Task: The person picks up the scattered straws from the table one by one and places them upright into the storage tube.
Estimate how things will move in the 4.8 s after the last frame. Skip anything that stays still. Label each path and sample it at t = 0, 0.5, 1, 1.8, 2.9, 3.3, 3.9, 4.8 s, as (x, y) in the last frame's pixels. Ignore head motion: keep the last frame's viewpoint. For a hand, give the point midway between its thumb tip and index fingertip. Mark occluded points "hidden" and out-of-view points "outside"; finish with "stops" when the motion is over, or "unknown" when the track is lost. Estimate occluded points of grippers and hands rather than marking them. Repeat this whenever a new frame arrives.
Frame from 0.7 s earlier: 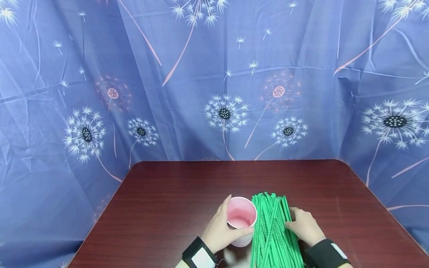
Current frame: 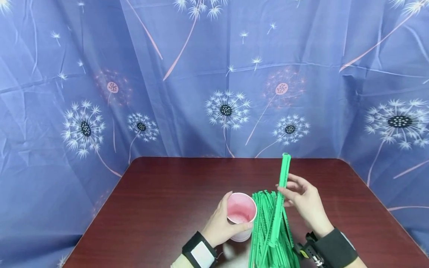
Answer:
small bunch of green wrapped straws: (280, 199) (280, 173) (256, 195) (248, 188) stops
green wrapped straw: hidden hidden hidden hidden (264, 196) (253, 199) (240, 184) (232, 194)
left hand: (243, 207) (243, 206) (243, 206) (242, 202) (250, 187) (246, 185) (226, 173) (226, 187)
right hand: (285, 179) (287, 167) (263, 188) unknown

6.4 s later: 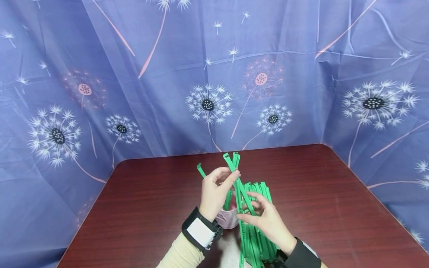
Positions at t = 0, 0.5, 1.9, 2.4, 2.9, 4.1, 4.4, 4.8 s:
green wrapped straw: (241, 185) (228, 175) (211, 185) (208, 181) stops
green wrapped straw: (240, 212) (239, 214) (240, 210) (240, 207) (228, 198) (195, 179) (199, 183) (204, 188)
left hand: (240, 172) (220, 157) (210, 178) (211, 181) (230, 184) (181, 171) (189, 173) (200, 177)
right hand: (244, 202) (240, 217) (241, 213) (242, 209) (236, 205) (268, 206) (271, 208) (272, 208)

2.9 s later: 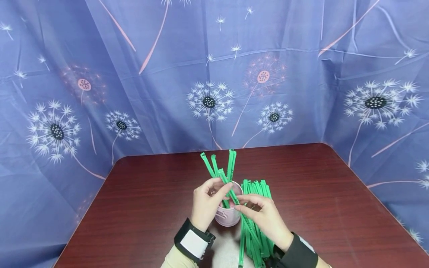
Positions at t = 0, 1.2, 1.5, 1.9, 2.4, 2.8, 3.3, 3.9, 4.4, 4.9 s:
green wrapped straw: (234, 197) (201, 178) (205, 182) (210, 187) stops
green wrapped straw: hidden hidden hidden (274, 216) (275, 215) (270, 208) (270, 211) (248, 197) (241, 192) (223, 182)
left hand: (231, 183) (182, 169) (190, 171) (202, 175) (206, 179) (207, 180) (221, 183) (242, 185) (238, 184) (212, 170)
right hand: (237, 203) (268, 204) (271, 207) (273, 206) (273, 204) (269, 197) (265, 198) (247, 200) (245, 204) (251, 203)

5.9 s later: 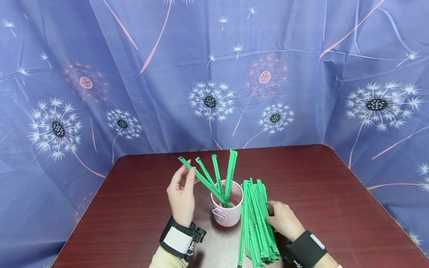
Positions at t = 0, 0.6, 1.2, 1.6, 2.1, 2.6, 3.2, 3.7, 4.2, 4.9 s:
green wrapped straw: (204, 182) (212, 185) (213, 186) hidden hidden hidden hidden hidden hidden hidden
green wrapped straw: hidden (267, 210) (257, 192) (248, 186) (231, 189) (218, 184) (199, 178) (205, 183) (211, 188) (211, 186)
green wrapped straw: hidden hidden hidden hidden hidden hidden (275, 221) (275, 221) (273, 219) (249, 195)
left hand: (195, 166) (208, 176) (211, 181) (221, 184) (230, 183) (212, 173) (190, 167) (199, 173) (207, 181) (218, 182)
right hand: (268, 211) (268, 206) (260, 197) (252, 198) (244, 203) (247, 206) (270, 208) (273, 209) (271, 210) (254, 198)

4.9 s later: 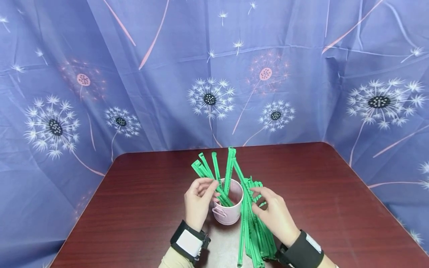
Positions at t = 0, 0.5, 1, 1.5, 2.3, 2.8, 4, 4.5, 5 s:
green wrapped straw: (249, 194) (230, 192) (213, 185) (199, 180) (212, 187) (213, 188) hidden hidden hidden
green wrapped straw: hidden hidden hidden hidden hidden (273, 223) (244, 196) (229, 189) (218, 185)
left hand: (218, 181) (228, 186) (204, 174) (189, 170) (210, 181) (209, 183) (238, 184) (226, 181) (201, 170)
right hand: (254, 197) (243, 204) (245, 208) (263, 207) (269, 210) (273, 211) (248, 204) (248, 207) (253, 207)

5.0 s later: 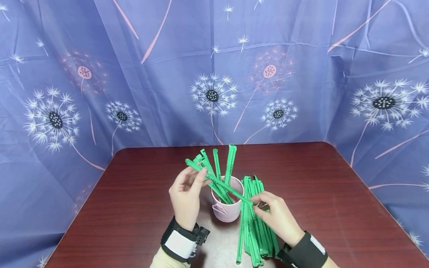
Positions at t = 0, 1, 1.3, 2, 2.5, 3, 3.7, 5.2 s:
green wrapped straw: (219, 182) (212, 186) (214, 186) (211, 187) hidden hidden hidden hidden
green wrapped straw: hidden (268, 213) (266, 204) (247, 185) (228, 187) (224, 186) (202, 179) (213, 184)
left hand: (203, 168) (208, 176) (211, 180) (219, 184) (227, 183) (216, 178) (192, 172) (209, 182)
right hand: (254, 206) (269, 209) (269, 206) (256, 197) (248, 204) (250, 204) (266, 209) (265, 203)

